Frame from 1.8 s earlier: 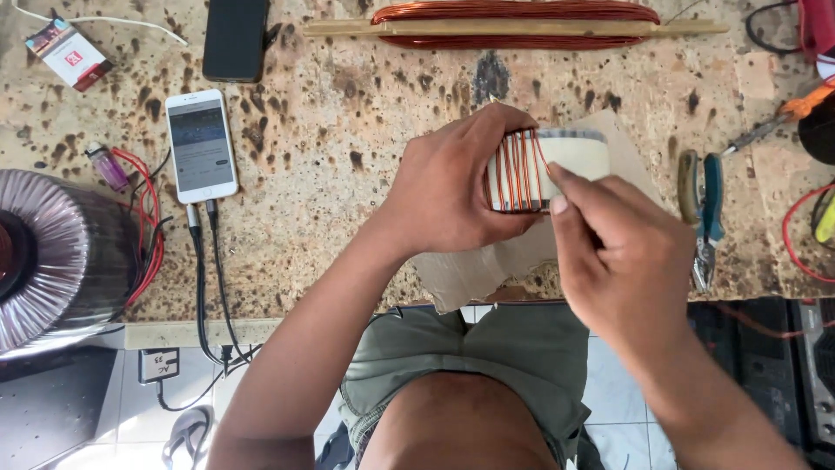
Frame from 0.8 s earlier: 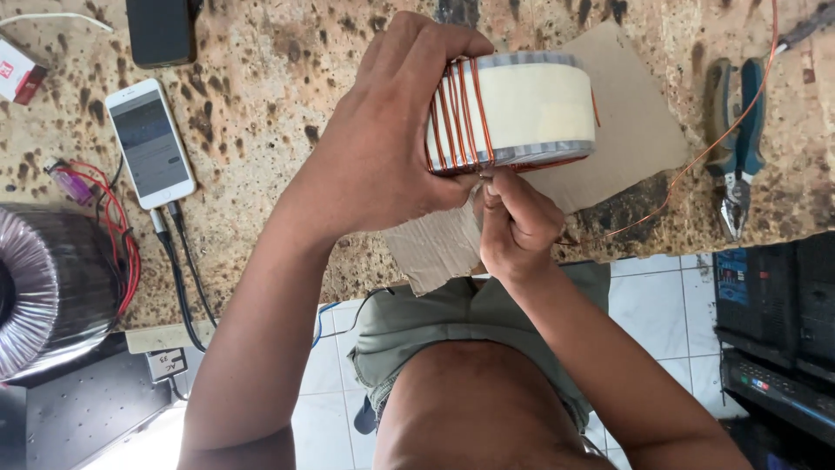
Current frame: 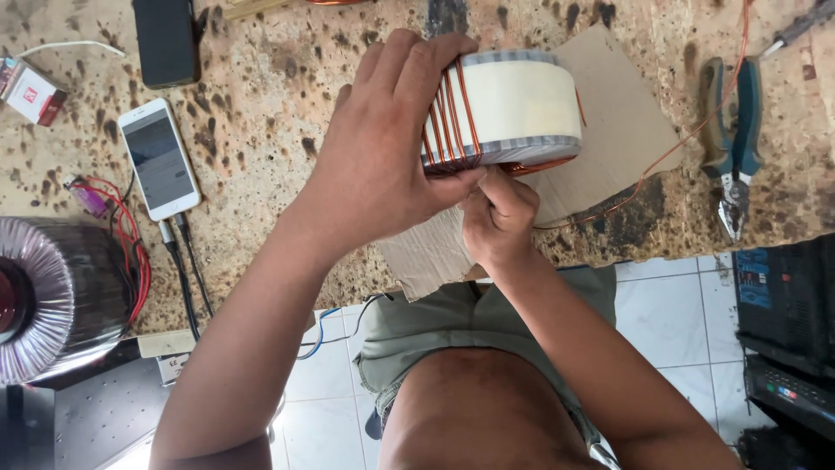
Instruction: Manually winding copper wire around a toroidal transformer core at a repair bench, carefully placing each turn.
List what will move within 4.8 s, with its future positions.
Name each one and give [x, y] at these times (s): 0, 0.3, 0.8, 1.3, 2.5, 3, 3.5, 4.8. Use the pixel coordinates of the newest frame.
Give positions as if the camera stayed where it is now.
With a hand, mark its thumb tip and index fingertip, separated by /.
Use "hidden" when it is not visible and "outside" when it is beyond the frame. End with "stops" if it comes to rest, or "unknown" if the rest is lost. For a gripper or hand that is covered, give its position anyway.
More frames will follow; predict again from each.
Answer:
toroidal core partly wound with copper wire: [500, 112] [497, 113] [500, 123] [489, 126] [443, 76] [435, 74] [429, 69] [482, 117]
wooden shuttle loaded with copper wire: [307, 4] [307, 4] [307, 4] [307, 4] hidden outside outside [430, 28]
left hand: [479, 167]/[465, 45] [484, 166]/[471, 44] [473, 181]/[439, 73] [471, 181]/[433, 77] [456, 77]/outside [453, 57]/outside [436, 43]/outside [471, 167]/[433, 34]
right hand: [483, 184]/[457, 182] [470, 178]/[471, 184] [489, 242]/[486, 200] outside unknown

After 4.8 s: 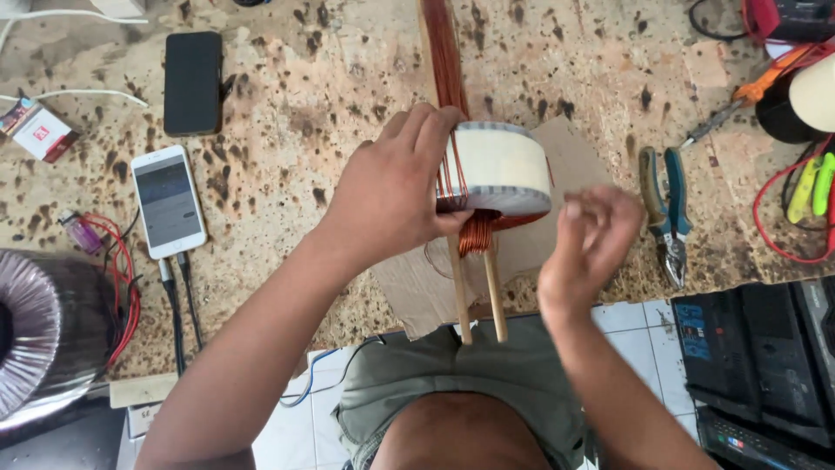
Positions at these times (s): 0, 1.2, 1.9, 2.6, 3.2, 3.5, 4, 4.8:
wooden shuttle loaded with copper wire: [450, 104] outside outside outside outside outside [495, 6] [446, 33]
left hand: [476, 213]/[453, 109] [457, 234]/[451, 130] [483, 227]/[459, 127] [461, 222]/[450, 132] [460, 224]/[453, 126] [463, 227]/[457, 132] [471, 224]/[449, 129] [461, 224]/[455, 138]
right hand: [557, 191]/[579, 174] outside [442, 17]/[435, 9] [447, 22]/[425, 16] [448, 31]/[432, 24] [441, 16]/[433, 19] unknown

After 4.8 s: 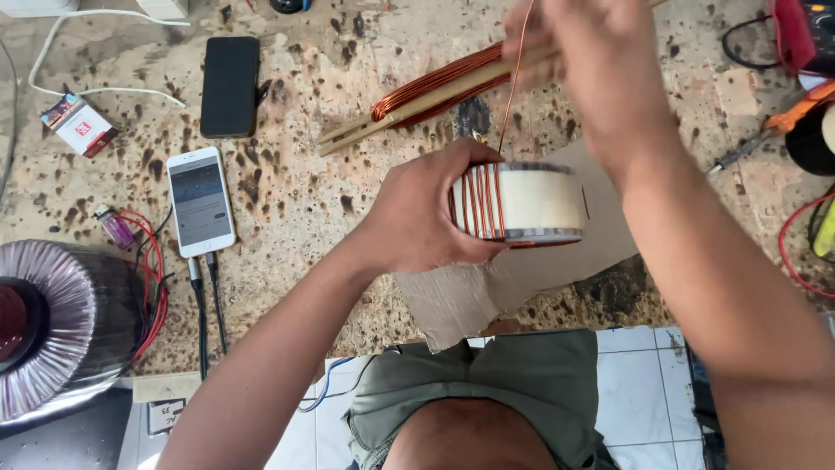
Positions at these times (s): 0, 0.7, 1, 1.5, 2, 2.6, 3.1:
toroidal core partly wound with copper wire: [517, 204] [497, 263] [495, 263] [509, 209] [512, 216] [518, 212] [528, 209]
left hand: [496, 252]/[495, 168] [523, 346]/[487, 235] [523, 339]/[497, 229] [509, 252]/[492, 143] [515, 253]/[513, 169] [529, 255]/[516, 193] [512, 252]/[516, 159]
right hand: [515, 75]/[501, 69] [548, 235]/[534, 236] [541, 241]/[533, 232] [522, 156]/[514, 148] [556, 244]/[532, 233] [583, 373]/[552, 369] [517, 307]/[504, 299]

